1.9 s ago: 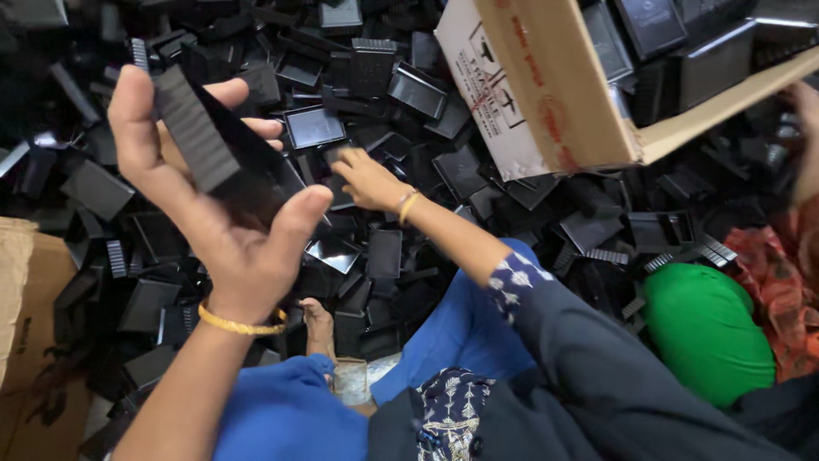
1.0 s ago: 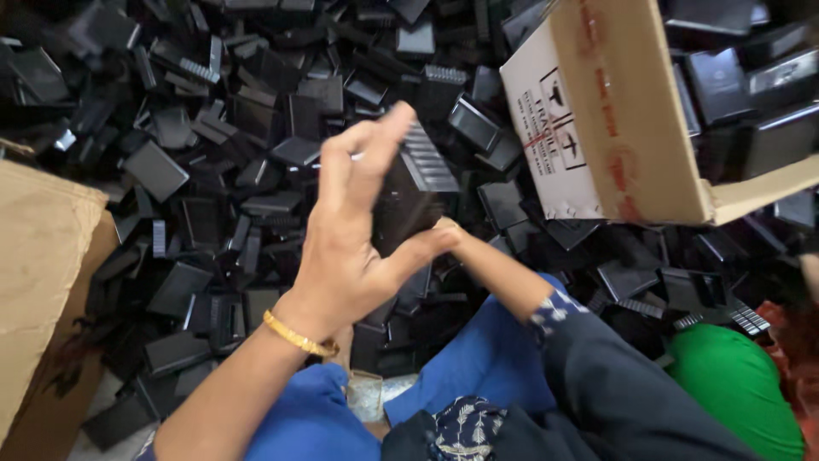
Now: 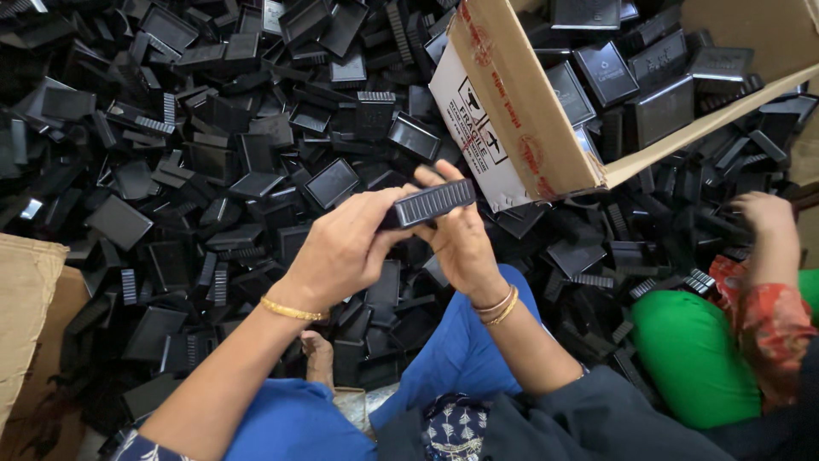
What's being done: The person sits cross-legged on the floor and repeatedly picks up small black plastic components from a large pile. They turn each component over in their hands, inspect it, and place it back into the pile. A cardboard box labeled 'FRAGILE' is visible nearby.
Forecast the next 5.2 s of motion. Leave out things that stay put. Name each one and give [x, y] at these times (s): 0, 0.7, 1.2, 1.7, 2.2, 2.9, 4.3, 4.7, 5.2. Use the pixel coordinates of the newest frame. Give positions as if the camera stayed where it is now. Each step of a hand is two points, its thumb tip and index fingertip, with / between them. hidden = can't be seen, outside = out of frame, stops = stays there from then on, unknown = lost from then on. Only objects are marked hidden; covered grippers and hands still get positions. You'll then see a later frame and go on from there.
black plastic case: hidden hidden [340, 196] [327, 185] [360, 203] [367, 211] [425, 215] [544, 133] hidden
left hand: [404, 238]/[402, 193] [389, 225]/[377, 170] [368, 219]/[319, 147] [388, 231]/[275, 144] [396, 243]/[344, 149] [396, 249]/[359, 168] [410, 263]/[406, 204] [389, 220]/[369, 164] [379, 222]/[363, 169]
right hand: [455, 209]/[448, 173] [357, 239]/[353, 215] [350, 236]/[352, 240] [370, 301]/[342, 284] [372, 291]/[361, 265] [352, 364]/[320, 338] [457, 214]/[442, 182] [554, 150]/[578, 141] [337, 278]/[333, 264]

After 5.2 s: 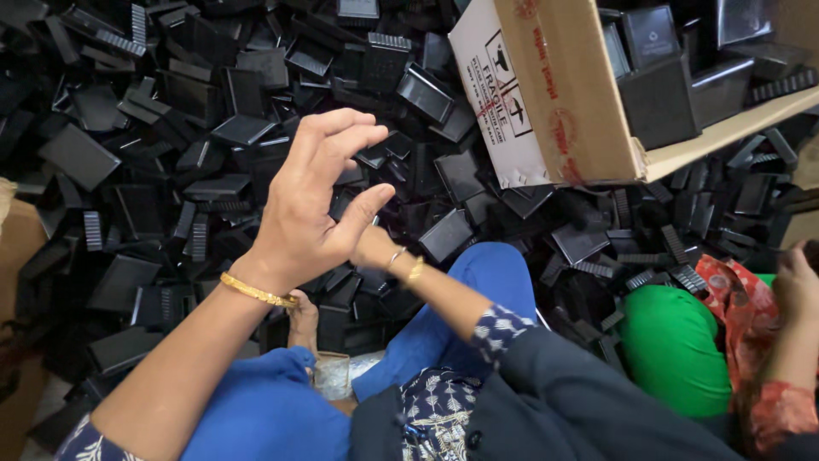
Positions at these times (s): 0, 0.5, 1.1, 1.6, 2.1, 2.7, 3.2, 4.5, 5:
black plastic case: hidden [364, 194] [374, 184] [366, 177] [401, 193] [435, 185] outside hidden hidden
black plastic case: hidden hidden hidden hidden hidden hidden hidden [314, 152] [347, 154]
left hand: [387, 192]/[377, 129] [360, 232]/[386, 167] [391, 237]/[366, 141] [389, 220]/[351, 134] [412, 233]/[388, 151] [404, 223]/[402, 175] [393, 200]/[375, 127] [332, 147]/[293, 104] [360, 188]/[344, 113]
right hand: [327, 239]/[324, 224] [399, 178]/[369, 180] [358, 295]/[349, 265] [366, 306]/[352, 277] [427, 219]/[434, 161] [457, 189]/[460, 156] [407, 203]/[407, 176] [341, 216]/[353, 183] [348, 232]/[354, 210]

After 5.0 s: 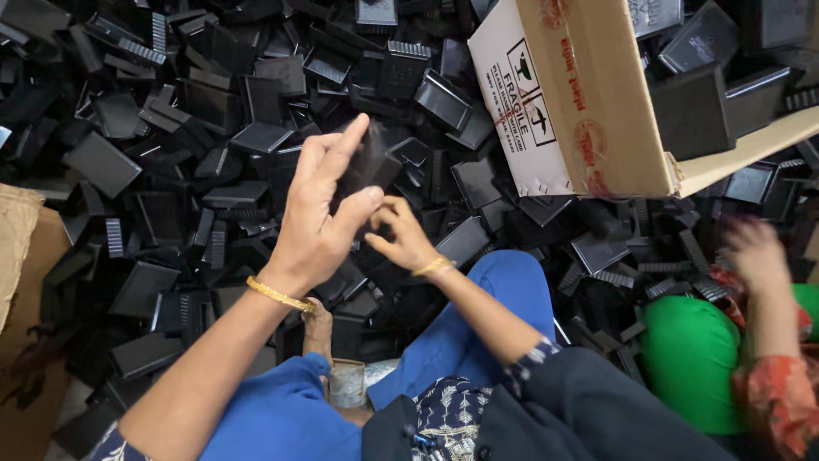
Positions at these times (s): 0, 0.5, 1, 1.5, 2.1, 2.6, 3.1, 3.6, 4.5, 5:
black plastic case: [369, 166] [400, 220] [407, 222] [422, 232] [449, 209] hidden hidden hidden hidden hidden
black plastic case: hidden hidden hidden hidden hidden hidden hidden [375, 190] [340, 172] [394, 207]
black plastic case half: hidden [437, 246] [448, 233] hidden hidden hidden hidden hidden hidden hidden
black plastic case half: hidden hidden hidden hidden hidden hidden hidden hidden [368, 229] [410, 207]
left hand: [381, 201]/[366, 125] [401, 260]/[412, 200] [411, 268]/[422, 204] [415, 279]/[435, 222] [409, 256]/[422, 196] [392, 205]/[351, 129] [384, 226]/[382, 174] [397, 229]/[385, 157] [374, 196]/[334, 143] [409, 231]/[391, 182]
right hand: [363, 239]/[370, 216] [434, 268]/[470, 240] [448, 257]/[472, 229] [443, 270]/[497, 210] [481, 221]/[503, 174] [636, 91]/[749, 80] [408, 236]/[404, 221] [383, 233]/[394, 186] [383, 226]/[377, 200] [418, 223]/[420, 182]

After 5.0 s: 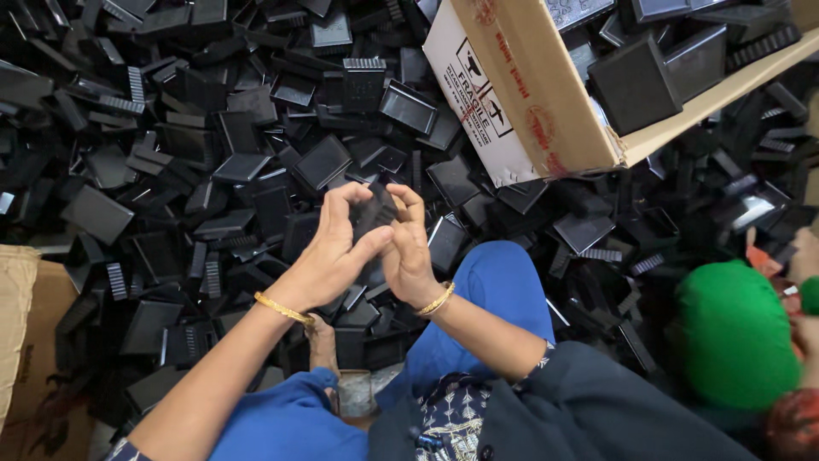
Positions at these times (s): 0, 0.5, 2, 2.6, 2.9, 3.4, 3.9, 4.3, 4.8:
black plastic case: [371, 213] [389, 214] [359, 196] [356, 199] [366, 210] [381, 219] [385, 226] [403, 200] hidden
black plastic case half: hidden hidden hidden [357, 306] [368, 272] [413, 211] hidden hidden hidden
left hand: [387, 234]/[365, 189] [404, 238]/[381, 190] [383, 222]/[348, 172] [384, 228]/[347, 176] [385, 241]/[357, 182] [398, 259]/[377, 195] [398, 271]/[380, 200] [380, 232]/[376, 189] [364, 213]/[336, 157]
right hand: [396, 225]/[395, 186] [409, 230]/[408, 187] [353, 359]/[357, 316] [351, 335]/[363, 300] [369, 302]/[356, 247] [411, 252]/[420, 168] [398, 258]/[399, 182] [427, 207]/[420, 174] [525, 113]/[592, 88]

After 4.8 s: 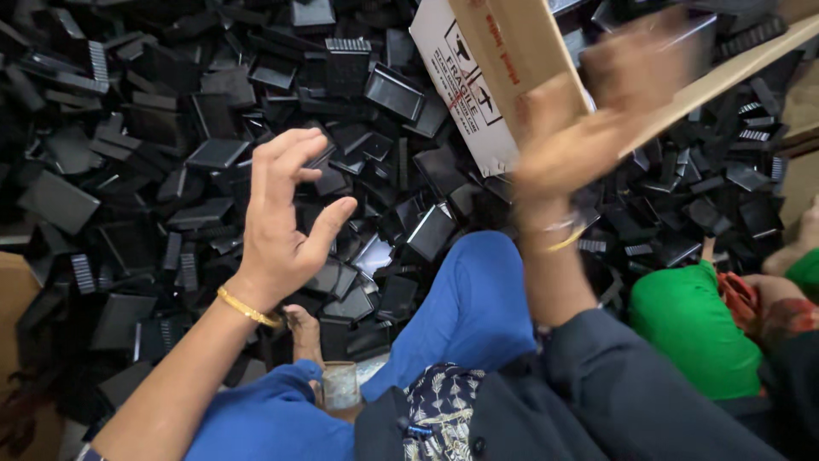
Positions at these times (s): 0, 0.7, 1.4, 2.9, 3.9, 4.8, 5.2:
black plastic case: hidden hidden hidden [367, 213] [382, 195] hidden hidden
left hand: [349, 200]/[319, 141] [353, 214]/[346, 169] [348, 214]/[345, 174] [362, 254]/[364, 196] [352, 227]/[349, 183] [336, 212]/[337, 182] [343, 215]/[322, 159]
right hand: [515, 99]/[584, 74] [367, 273]/[345, 253] [355, 256]/[348, 253] [384, 254]/[391, 166] [408, 208]/[410, 156] [376, 233]/[373, 207] [345, 223]/[347, 225]

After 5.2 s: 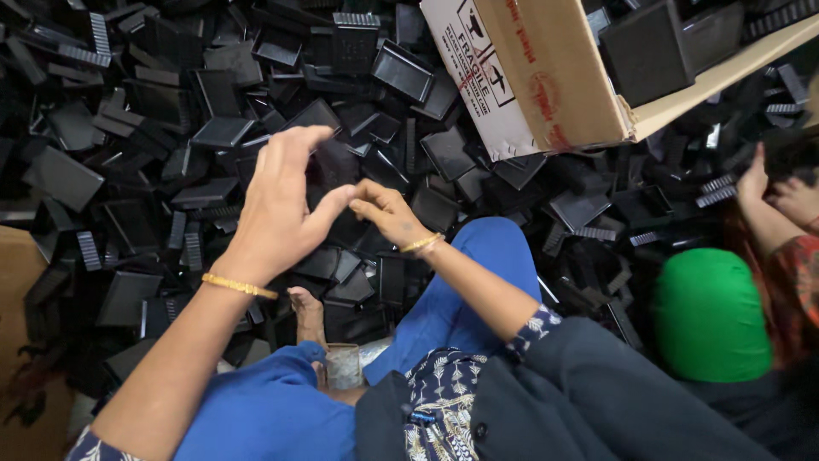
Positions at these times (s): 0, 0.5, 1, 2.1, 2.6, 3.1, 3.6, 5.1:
black plastic case: [333, 173] [313, 152] [322, 160] [395, 160] [397, 175] [527, 115] [736, 20] hidden
left hand: [349, 195]/[328, 136] [357, 199]/[274, 101] [361, 208]/[297, 106] [370, 214]/[365, 149] [359, 201]/[355, 162] [344, 180]/[310, 108] [347, 192]/[340, 142] [355, 205]/[296, 114]
right hand: [351, 205]/[353, 207] [400, 210]/[396, 178] [416, 219]/[400, 187] [438, 146]/[419, 125] [421, 180]/[424, 152] [606, 23]/[743, 8] [382, 216]/[387, 202] [351, 219]/[347, 183]

